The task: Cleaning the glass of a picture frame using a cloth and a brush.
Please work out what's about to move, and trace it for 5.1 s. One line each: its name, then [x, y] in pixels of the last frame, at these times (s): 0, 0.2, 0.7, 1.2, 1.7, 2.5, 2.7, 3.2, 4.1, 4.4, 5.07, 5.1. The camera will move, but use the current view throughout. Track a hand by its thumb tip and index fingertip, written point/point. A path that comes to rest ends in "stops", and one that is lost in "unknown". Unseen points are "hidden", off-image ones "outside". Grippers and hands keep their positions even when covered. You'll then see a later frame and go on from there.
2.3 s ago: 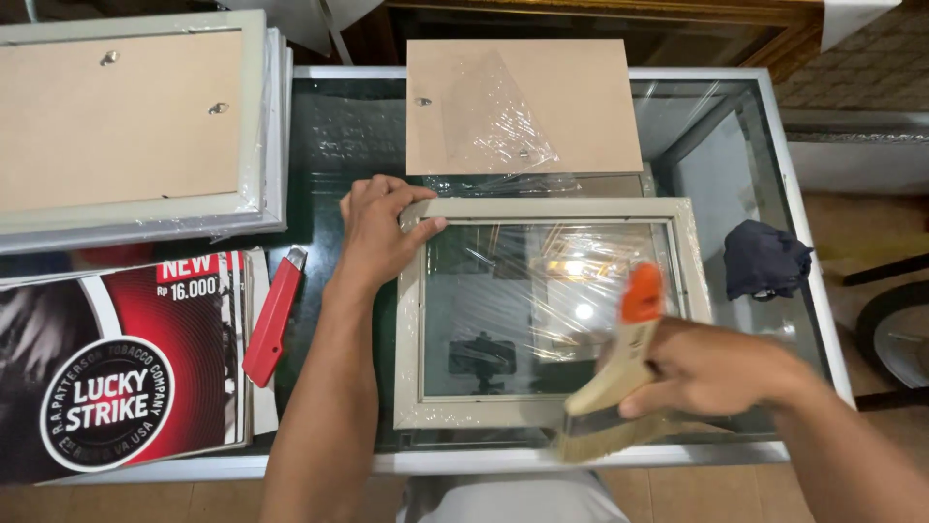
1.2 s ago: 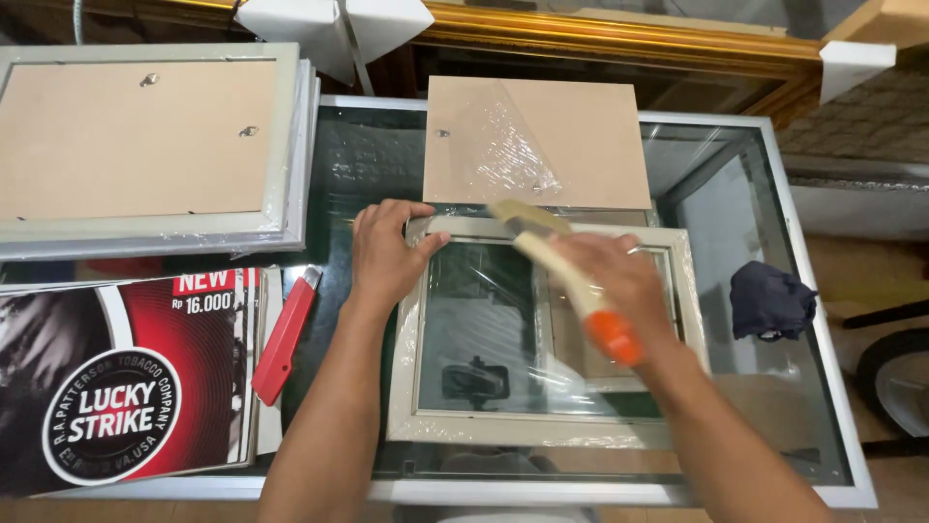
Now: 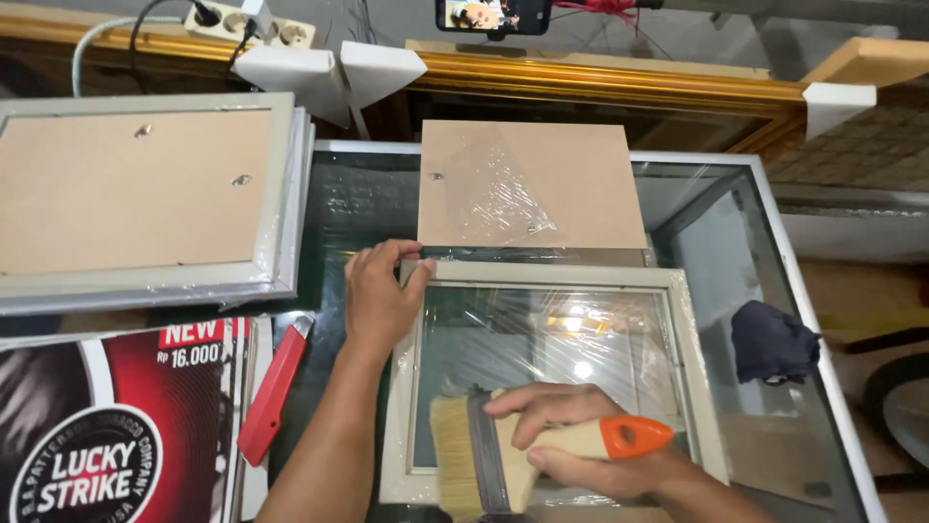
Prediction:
wide paintbrush with orange-tipped handle: [540, 447] [646, 375] [526, 381] [714, 290] [759, 313] [664, 301] [591, 387] [567, 337] [485, 512] [501, 479] [574, 375] [544, 377]
left hand: [425, 266]/[417, 253] [425, 268]/[418, 257] [421, 263]/[418, 262] [421, 262]/[418, 261] [419, 261]/[416, 260] [415, 263]/[413, 263] [417, 263]/[413, 264] [417, 264]/[414, 262] [396, 257]/[400, 247] [419, 264]/[409, 254] [408, 257]/[410, 253] [406, 256]/[409, 251]
right hand: [538, 461]/[529, 455] [638, 383]/[619, 376] [521, 414]/[511, 385] [704, 297]/[722, 286] [749, 309]/[745, 297] [654, 312]/[656, 288] [592, 417]/[573, 381] [557, 382]/[552, 344] outside outside/[513, 509] [608, 420]/[604, 391] [567, 424]/[562, 395]

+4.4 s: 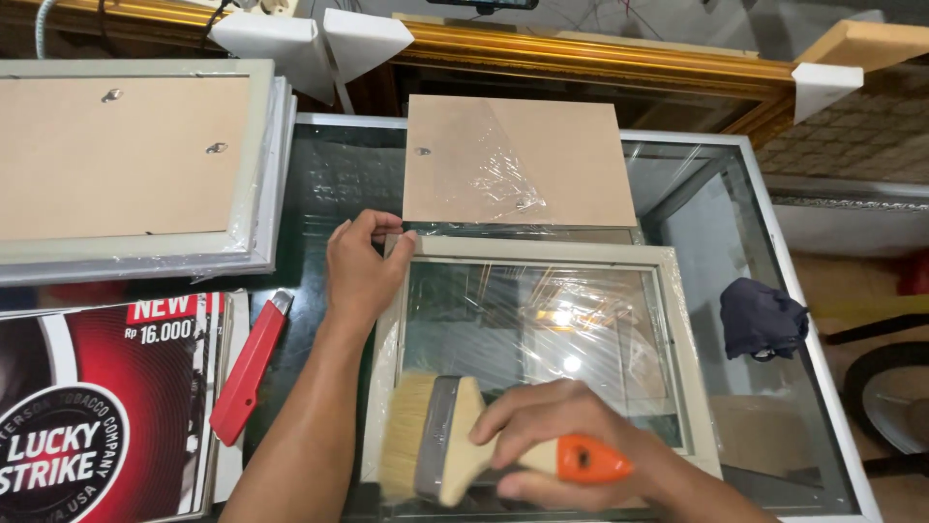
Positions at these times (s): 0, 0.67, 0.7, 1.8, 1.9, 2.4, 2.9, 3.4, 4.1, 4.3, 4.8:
wide paintbrush with orange-tipped handle: [493, 447] [566, 345] [536, 348] [646, 283] [734, 273] [669, 288] [575, 364] [514, 361] [744, 344] [692, 380] [689, 357]
right hand: [504, 492]/[506, 476] [600, 389]/[596, 360] [559, 393]/[554, 365] [657, 302]/[657, 287] [753, 282]/[747, 265] [680, 304]/[679, 291] [591, 381]/[584, 370] [543, 389]/[532, 367] [772, 317]/[771, 330] [696, 344]/[698, 362] [693, 355]/[699, 375]

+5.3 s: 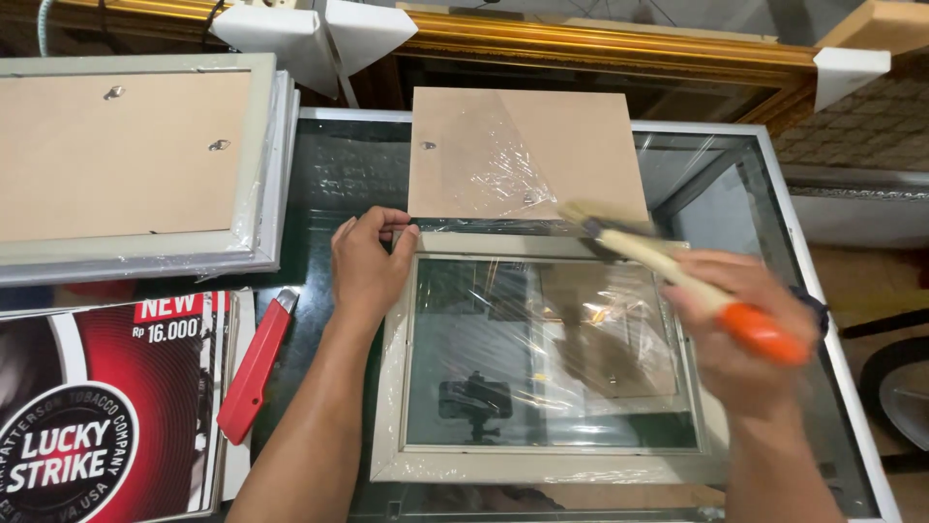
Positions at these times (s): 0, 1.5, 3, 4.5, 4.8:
wide paintbrush with orange-tipped handle: [671, 269] [537, 433] [524, 365] [580, 372] [383, 297]
left hand: [409, 233]/[406, 227] [411, 231]/[407, 225] [511, 392]/[559, 315] [579, 372]/[573, 353] [378, 294]/[381, 275]
right hand: [668, 290]/[687, 272] [571, 511]/[550, 475] [604, 411]/[569, 297] [662, 260]/[671, 247] [664, 261]/[673, 248]

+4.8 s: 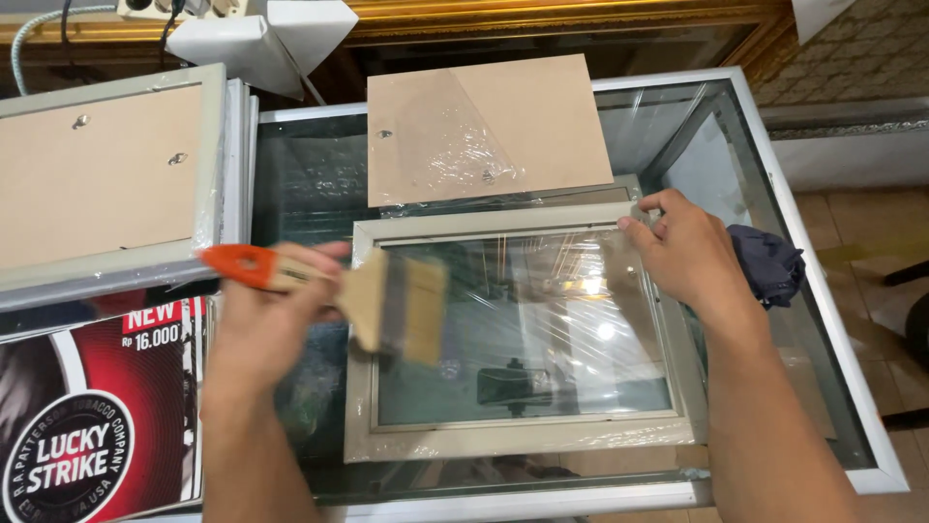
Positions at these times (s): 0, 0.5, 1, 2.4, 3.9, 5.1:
wide paintbrush with orange-tipped handle: [337, 288] [529, 338] [359, 243] [573, 278] [307, 393] [526, 361]
left hand: [331, 286]/[333, 267] [523, 350]/[525, 323] [364, 242]/[358, 221] [586, 278]/[582, 264] [294, 390]/[303, 378] [506, 359]/[511, 343]
right hand: [631, 228]/[645, 214] [633, 224]/[650, 210] [649, 215]/[654, 212] [650, 219]/[651, 206] [653, 228]/[661, 208] [630, 241]/[645, 207]

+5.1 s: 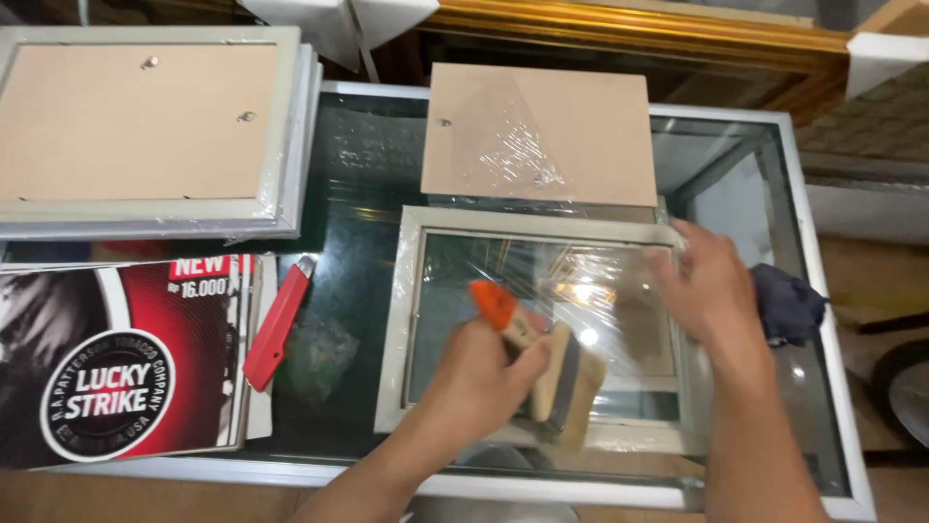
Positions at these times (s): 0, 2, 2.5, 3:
wide paintbrush with orange-tipped handle: [540, 356] [762, 184] stops
Lucky Strike poster sheet: [105, 363] [105, 363] [248, 344] [361, 329]
right hand: [658, 258]/[675, 227] [475, 235]/[473, 207] [579, 296]/[572, 261] [601, 376]/[546, 348]

